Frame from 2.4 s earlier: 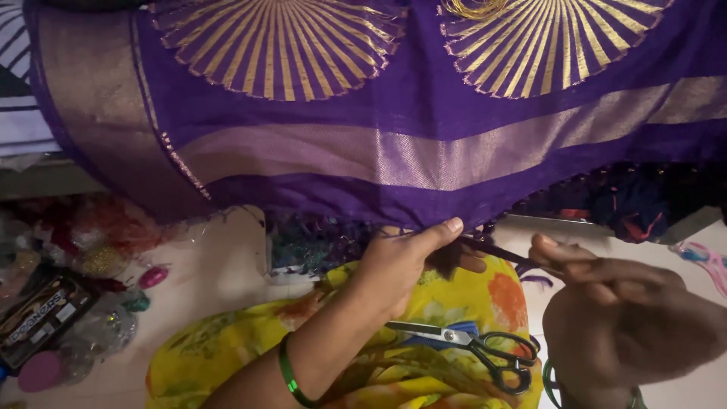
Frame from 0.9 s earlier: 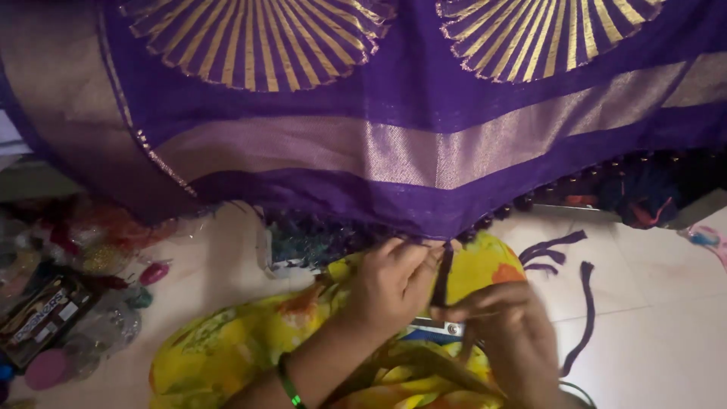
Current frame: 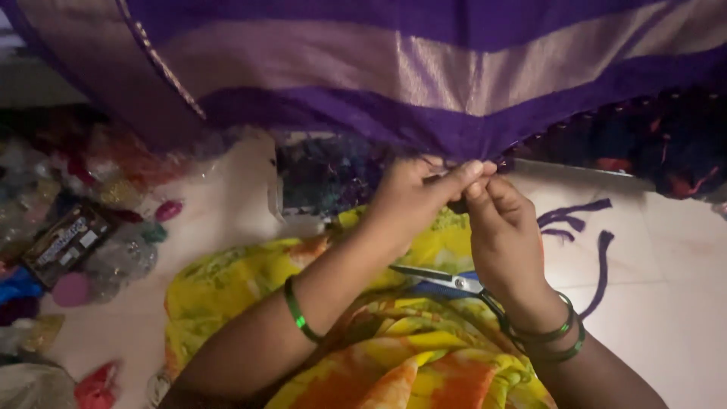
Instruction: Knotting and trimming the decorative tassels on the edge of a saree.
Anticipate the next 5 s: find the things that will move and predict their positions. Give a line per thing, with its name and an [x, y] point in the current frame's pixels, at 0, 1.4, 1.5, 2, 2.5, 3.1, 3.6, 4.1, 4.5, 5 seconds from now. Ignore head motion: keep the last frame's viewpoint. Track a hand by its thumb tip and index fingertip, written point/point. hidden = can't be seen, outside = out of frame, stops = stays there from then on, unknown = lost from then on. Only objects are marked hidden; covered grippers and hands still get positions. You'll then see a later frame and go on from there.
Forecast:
blue plastic comb: [445, 289] [520, 193] [517, 230] [519, 190] [526, 174] [429, 272] stops
purple tassel thread bundle: [460, 202] [440, 180] [438, 203] [435, 181] [432, 196] [437, 201] [447, 197] [473, 215] [460, 210] [443, 203]
thin gold thread strand: hidden hidden hidden hidden hidden hidden hidden hidden outside [535, 73]
left hand: [469, 168]/[477, 173] [454, 154]/[463, 164] [452, 157]/[461, 167] [450, 159]/[455, 169] [447, 157]/[452, 166] [446, 189]/[455, 192] [445, 173]/[443, 167] [461, 194]/[463, 191] [459, 197]/[457, 189] [456, 185]/[452, 192]
right hand: [475, 185]/[458, 195] [544, 211]/[519, 183] [537, 221]/[515, 199] [528, 203]/[516, 180] [532, 200]/[507, 178] [461, 262]/[462, 243] [467, 174]/[447, 184] [496, 198]/[492, 198] outside [592, 76]/[570, 71]

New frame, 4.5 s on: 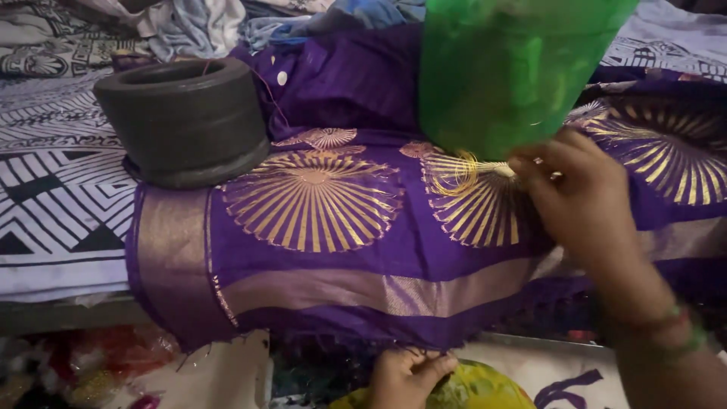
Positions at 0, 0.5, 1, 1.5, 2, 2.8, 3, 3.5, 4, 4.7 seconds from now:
purple tassel thread bundle: [456, 376] [440, 371] [437, 365] [444, 360] [444, 358] [435, 352] [431, 350] [436, 354] [430, 374] [393, 351]
thin gold thread strand: [502, 169] [482, 275] [484, 328] [486, 378] [439, 379] [462, 378] [425, 366] [415, 362] [449, 346] [418, 322]
left hand: [452, 364]/[450, 356] [448, 352]/[445, 358] [432, 343]/[441, 347] [441, 338]/[452, 341] [438, 335]/[450, 338] [425, 328]/[437, 330] [423, 325]/[434, 330] [431, 332]/[441, 339] [442, 354]/[437, 351] [414, 339]/[410, 332]
right hand: [523, 163]/[523, 151] [517, 278]/[504, 274] outside [511, 370]/[504, 350] [449, 378]/[469, 359] [499, 394]/[494, 393] [537, 408]/[534, 403] [535, 405]/[527, 395] [488, 351]/[477, 337] [418, 321]/[414, 312]

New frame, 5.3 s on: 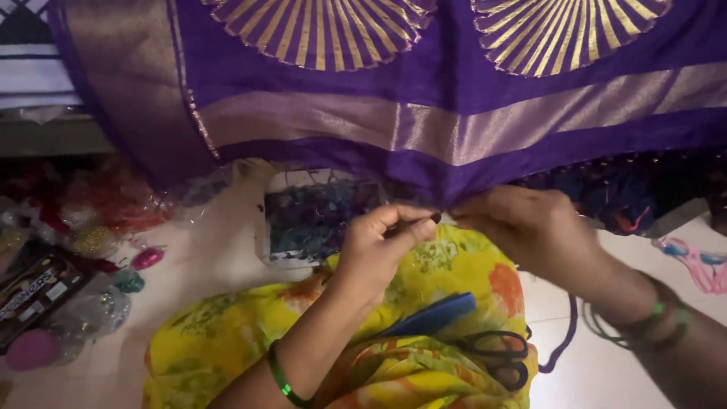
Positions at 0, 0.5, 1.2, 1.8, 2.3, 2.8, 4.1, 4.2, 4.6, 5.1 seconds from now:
purple tassel thread bundle: [411, 224] [411, 225] [410, 226] [418, 222] [430, 222] [432, 225] [423, 224] [430, 226] [463, 234] [448, 229]
thin gold thread strand: [444, 214] [445, 215] [447, 217] [444, 212] [446, 218] [434, 208] [431, 205] [439, 207] [450, 224] [438, 209]
left hand: [431, 227]/[432, 217] [430, 218]/[429, 213] [434, 227]/[433, 218] [436, 227]/[436, 214] [442, 227]/[433, 220] [425, 209]/[413, 205] [433, 224]/[431, 220] [431, 225]/[430, 218] [438, 231]/[439, 226] [435, 226]/[434, 223]
right hand: [465, 234]/[458, 214] [434, 196]/[431, 189] [483, 241]/[456, 226] [449, 199]/[444, 178] [457, 215]/[448, 215] [455, 213]/[447, 212] [452, 226]/[444, 209] [455, 226]/[445, 209] [468, 230]/[465, 214] [449, 222]/[454, 196]

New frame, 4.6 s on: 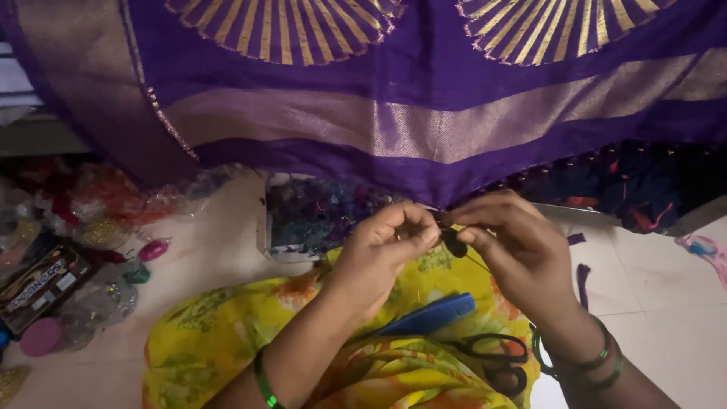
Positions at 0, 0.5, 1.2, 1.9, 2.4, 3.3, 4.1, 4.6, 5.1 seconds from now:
purple tassel thread bundle: [453, 241] [436, 236] [439, 244] [447, 222] stops
thin gold thread strand: [444, 227] [432, 211] [438, 227] [443, 218] [444, 215] [449, 221] [438, 219] [455, 222] [437, 226]
left hand: [432, 235]/[433, 229] [430, 229]/[429, 225] [433, 233]/[430, 231] [446, 250]/[430, 238] [416, 224]/[424, 214] [438, 222]/[440, 211] [433, 231]/[433, 217] [451, 235]/[445, 231] [409, 212]/[404, 217]
right hand: [463, 234]/[460, 218] [442, 226]/[446, 200] [452, 234]/[449, 219] [451, 232]/[447, 226] [459, 223]/[460, 213] [466, 232]/[459, 225] [453, 226]/[444, 210] [470, 231]/[472, 224] [465, 230]/[475, 229]

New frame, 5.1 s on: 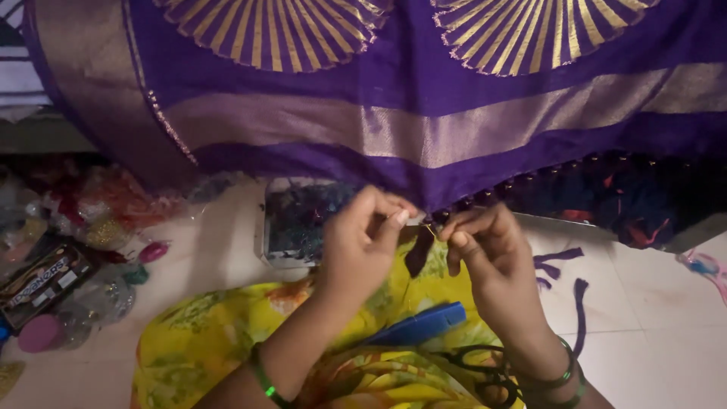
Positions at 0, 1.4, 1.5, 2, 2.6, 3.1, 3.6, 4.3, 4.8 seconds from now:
black-handled scissors: [463, 364] [499, 360] [498, 334] [513, 311] [551, 252] [579, 245] [559, 243] [504, 230] [509, 263]
purple tassel thread bundle: [418, 252] [399, 213] [399, 215] [407, 213] [413, 227] [400, 193] [409, 223] [407, 225] [382, 220]
thin gold thread strand: [429, 227] [403, 208] [403, 209] [405, 209] hidden hidden hidden hidden hidden
left hand: [402, 213]/[398, 218] [390, 216]/[387, 220] [389, 220]/[386, 225] [396, 215]/[389, 222] [425, 210]/[433, 213] [424, 206]/[411, 174] [423, 203]/[430, 205] [416, 213]/[426, 217] [399, 211]/[402, 215]
right hand: [457, 233]/[467, 232] [537, 380]/[529, 384] [538, 373]/[529, 381] [534, 367]/[541, 350] [568, 318]/[587, 286] [604, 317]/[626, 265] [576, 309]/[593, 263] [517, 295]/[537, 247] [535, 313]/[536, 283]

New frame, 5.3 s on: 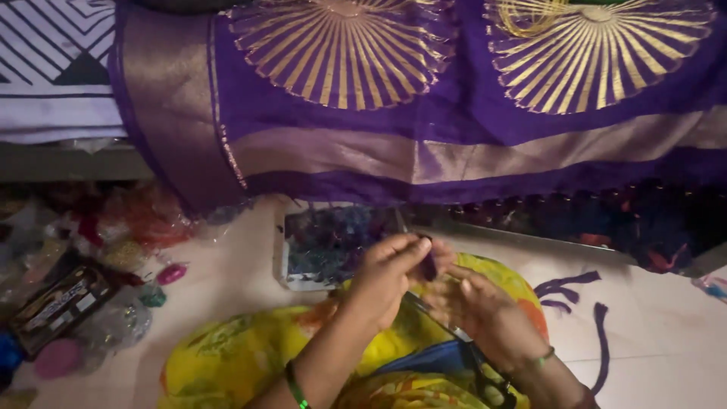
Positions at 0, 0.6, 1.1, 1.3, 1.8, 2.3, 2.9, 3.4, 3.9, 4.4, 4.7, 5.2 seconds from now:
black-handled scissors: [468, 341] [468, 341] [468, 341] [468, 341] [468, 341] [468, 341] [467, 325] [550, 358] [589, 323] [579, 319] [574, 324] [533, 355]
purple tassel thread bundle: [426, 261] [503, 260] [522, 274] [505, 281] [477, 249] [544, 277] [516, 304] stops
left hand: [424, 245]/[438, 247] [448, 237]/[423, 231] [469, 230]/[477, 233] [462, 226]/[463, 227] [448, 241]/[448, 238] [465, 227]/[461, 219] [472, 228]/[467, 227] [479, 243]/[473, 243] [481, 248]/[478, 246] [476, 242]/[472, 239] [473, 239]/[464, 240] [470, 236]/[446, 240]
right hand: [462, 286]/[437, 272] [485, 251]/[487, 247] [550, 268]/[555, 265] [527, 257]/[531, 250] [488, 260]/[483, 246] [548, 260]/[546, 253] [486, 381]/[488, 345] outside/[565, 386] [630, 407]/[627, 373] [611, 396]/[608, 365] [605, 400]/[605, 366] outside/[547, 383]

